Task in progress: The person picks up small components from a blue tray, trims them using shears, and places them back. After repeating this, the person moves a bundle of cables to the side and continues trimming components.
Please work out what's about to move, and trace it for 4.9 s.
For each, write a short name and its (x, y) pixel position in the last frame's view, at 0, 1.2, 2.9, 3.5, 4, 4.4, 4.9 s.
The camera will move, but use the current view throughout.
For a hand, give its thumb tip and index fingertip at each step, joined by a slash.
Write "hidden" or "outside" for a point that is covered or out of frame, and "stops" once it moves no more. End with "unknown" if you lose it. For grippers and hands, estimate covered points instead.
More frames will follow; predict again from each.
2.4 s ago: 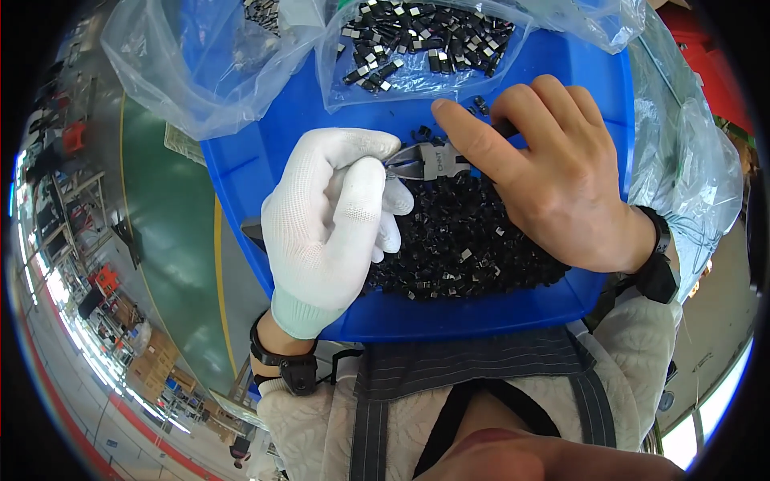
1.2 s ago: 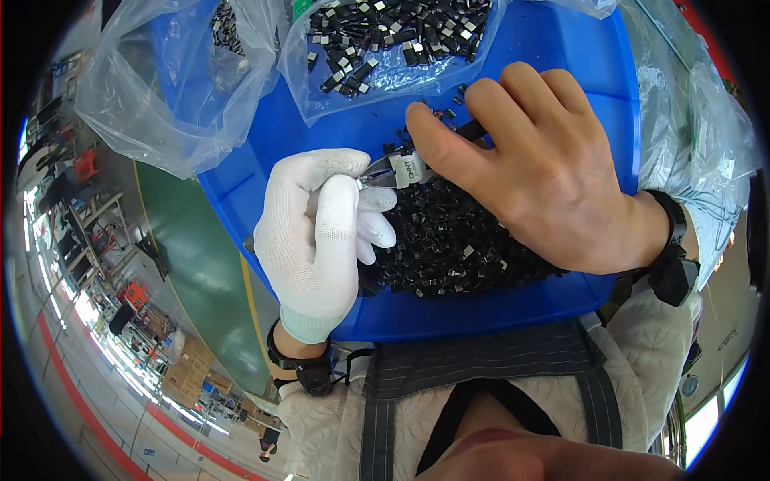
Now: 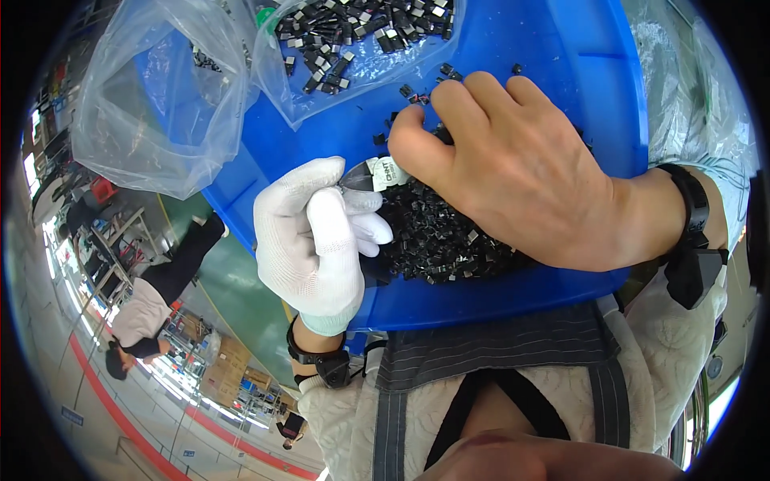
blue and black handled cutting pliers: (395, 171) (450, 147) (429, 158) (422, 161) (417, 173) (442, 180) (450, 144)
small metal-tipped connector: (339, 188) (391, 168) (362, 166) (359, 173) (358, 178) (377, 170) (382, 164)
left hand: (328, 194)/(325, 158) (389, 188)/(381, 137) (367, 181)/(353, 132) (370, 179)/(340, 137) (365, 181)/(342, 141) (368, 181)/(364, 136) (378, 185)/(376, 135)
right hand: (461, 141)/(441, 124) (504, 124)/(476, 98) (478, 156)/(461, 136) (468, 159)/(455, 138) (448, 189)/(452, 161) (454, 229)/(467, 196) (479, 148)/(466, 121)

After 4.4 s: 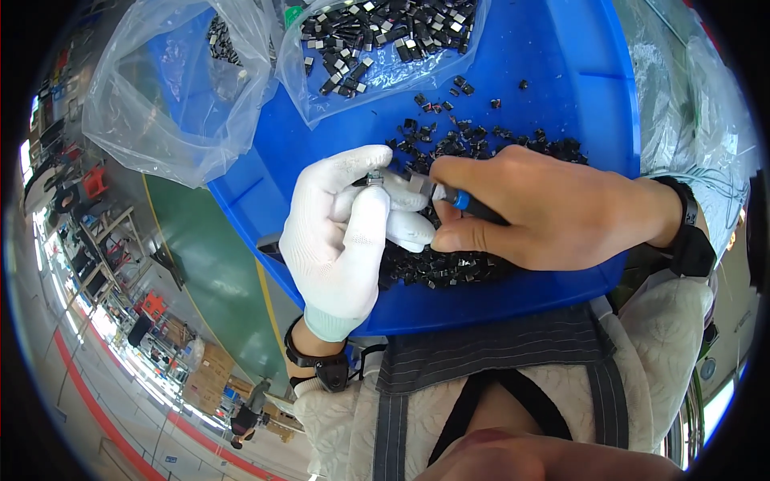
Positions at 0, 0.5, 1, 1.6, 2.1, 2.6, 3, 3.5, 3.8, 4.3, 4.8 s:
blue and black handled cutting pliers: (438, 191) (446, 157) (442, 166) (448, 162) (446, 166) (447, 162) (441, 153) (434, 153) (434, 160) (437, 173) (442, 183)
left hand: (366, 189)/(363, 144) (375, 194)/(375, 144) (380, 195)/(377, 145) (375, 192)/(373, 145) (357, 186)/(364, 145) (365, 187)/(372, 147) (363, 183)/(363, 138) (360, 186)/(356, 139) (366, 193)/(358, 145) (359, 189)/(359, 143) (361, 185)/(361, 143)
right hand: (448, 239)/(462, 208) (474, 161)/(464, 134) (478, 169)/(466, 144) (470, 182)/(464, 149) (474, 177)/(460, 150) (486, 169)/(456, 137) (482, 162)/(453, 127) (480, 152)/(449, 124) (478, 157)/(458, 137) (465, 193)/(451, 158) (471, 207)/(456, 175)

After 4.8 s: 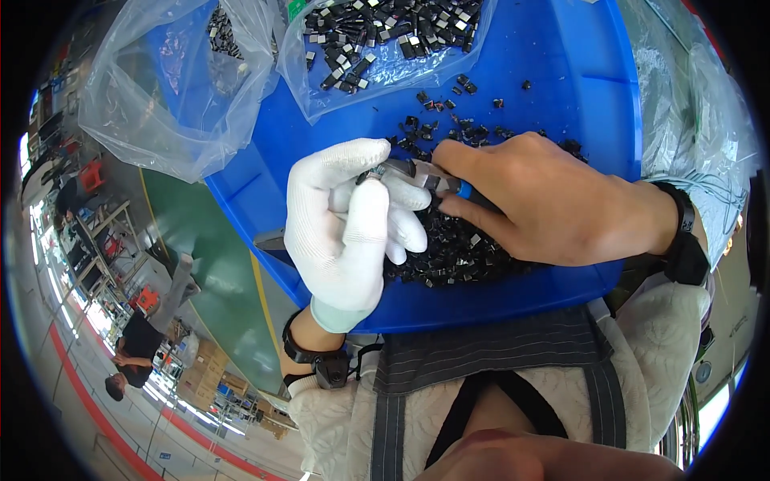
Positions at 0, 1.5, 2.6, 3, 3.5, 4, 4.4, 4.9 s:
blue and black handled cutting pliers: (442, 183) (433, 175) (441, 185) (423, 181) (419, 200) (438, 189) (442, 188) (482, 151)
small metal-tipped connector: (375, 173) (384, 190) (382, 194) (366, 194) (362, 195) (384, 184) (382, 178) (453, 152)
left hand: (361, 182)/(362, 141) (370, 185)/(367, 137) (367, 201)/(378, 165) (361, 200)/(361, 159) (346, 205)/(344, 144) (375, 187)/(381, 141) (378, 185)/(378, 166) (430, 162)/(438, 160)
right hand: (469, 207)/(455, 175) (478, 152)/(456, 131) (493, 172)/(475, 152) (476, 166)/(459, 148) (435, 223)/(439, 206) (440, 227)/(451, 214) (440, 230)/(453, 217) (482, 174)/(488, 165)

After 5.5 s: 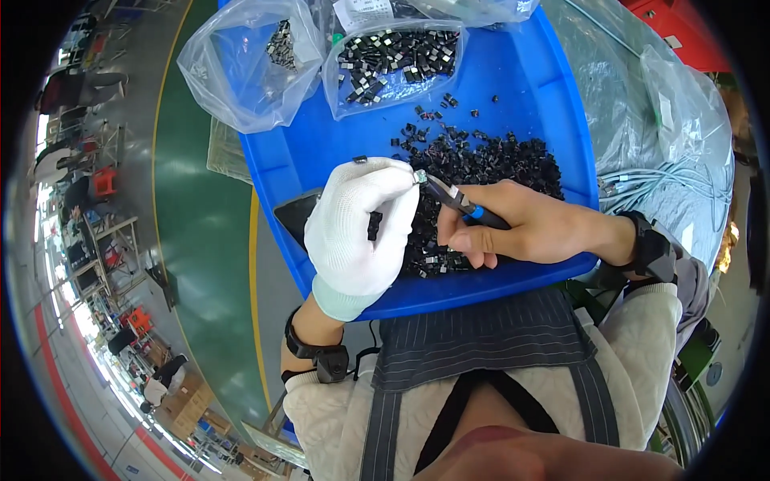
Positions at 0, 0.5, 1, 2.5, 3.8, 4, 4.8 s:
blue and black handled cutting pliers: (462, 203) (471, 246) (463, 244) (457, 249) (487, 203) (493, 200) (490, 190)
small metal-tipped connector: (420, 177) (431, 193) (396, 165) hidden hidden hidden hidden
small black USB connector: hidden hidden hidden hidden (430, 179) (430, 181) (450, 173)
left hand: (411, 191)/(404, 177) (428, 208)/(415, 197) (387, 165)/(384, 158) (347, 117)/(345, 108) (417, 189)/(419, 165) (424, 187)/(423, 141) (436, 184)/(427, 155)
right hand: (453, 242)/(455, 239) (471, 263)/(466, 243) (480, 252)/(464, 235) (491, 240)/(473, 225) (501, 217)/(485, 184) (501, 212)/(488, 181) (485, 211)/(478, 170)

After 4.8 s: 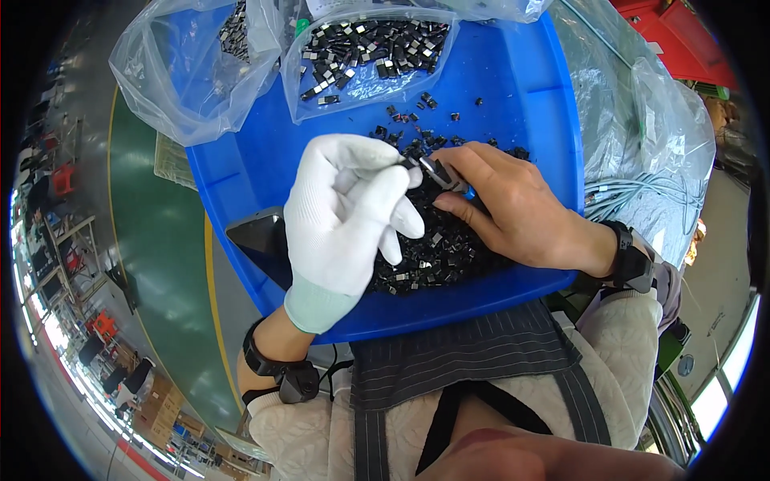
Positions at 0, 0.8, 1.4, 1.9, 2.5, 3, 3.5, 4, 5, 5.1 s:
blue and black handled cutting pliers: (452, 180) (465, 178) (485, 150) (466, 222) (445, 223) (445, 219) (455, 220) (457, 223) (449, 203) (450, 204)
small black USB connector: (409, 162) (434, 169) (462, 124) (436, 206) (408, 200) (409, 198) (415, 201) (423, 209) (404, 203) (407, 204)
left hand: (394, 174)/(385, 143) (432, 185)/(428, 135) (454, 140)/(458, 95) (423, 216)/(427, 182) (397, 207)/(391, 183) (401, 201)/(396, 180) (405, 215)/(406, 189) (411, 214)/(427, 172) (409, 219)/(397, 174) (413, 218)/(401, 174)
right hand: (447, 202)/(439, 159) (454, 200)/(443, 157) (472, 175)/(478, 150) (457, 251)/(461, 228) (439, 258)/(442, 237) (444, 252)/(449, 231) (448, 264)/(452, 244) (450, 261)/(447, 232) (470, 216)/(458, 179) (473, 215)/(459, 179)

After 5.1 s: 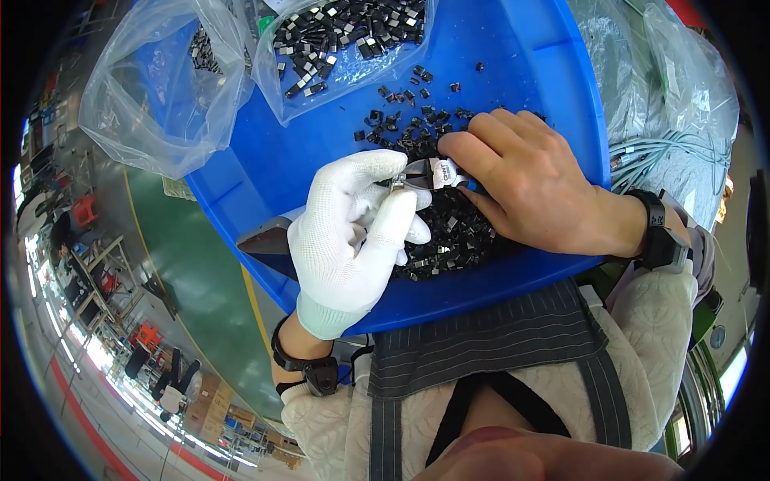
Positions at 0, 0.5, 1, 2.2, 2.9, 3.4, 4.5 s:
blue and black handled cutting pliers: (451, 174) (455, 183) (459, 176) (462, 187) (472, 183) (466, 185) (471, 196)
small black USB connector: (398, 183) (401, 185) (409, 183) (408, 182) (420, 183) stops
left hand: (405, 197)/(388, 154) (406, 197)/(396, 159) (417, 197)/(407, 157) (404, 192)/(404, 150) (425, 196)/(416, 155) (422, 198)/(417, 154) (406, 193)/(421, 138)
right hand: (478, 183)/(455, 148) (476, 202)/(460, 168) (484, 183)/(469, 156) (467, 211)/(462, 185) (493, 195)/(472, 161) (489, 192)/(468, 158) (469, 233)/(467, 220)

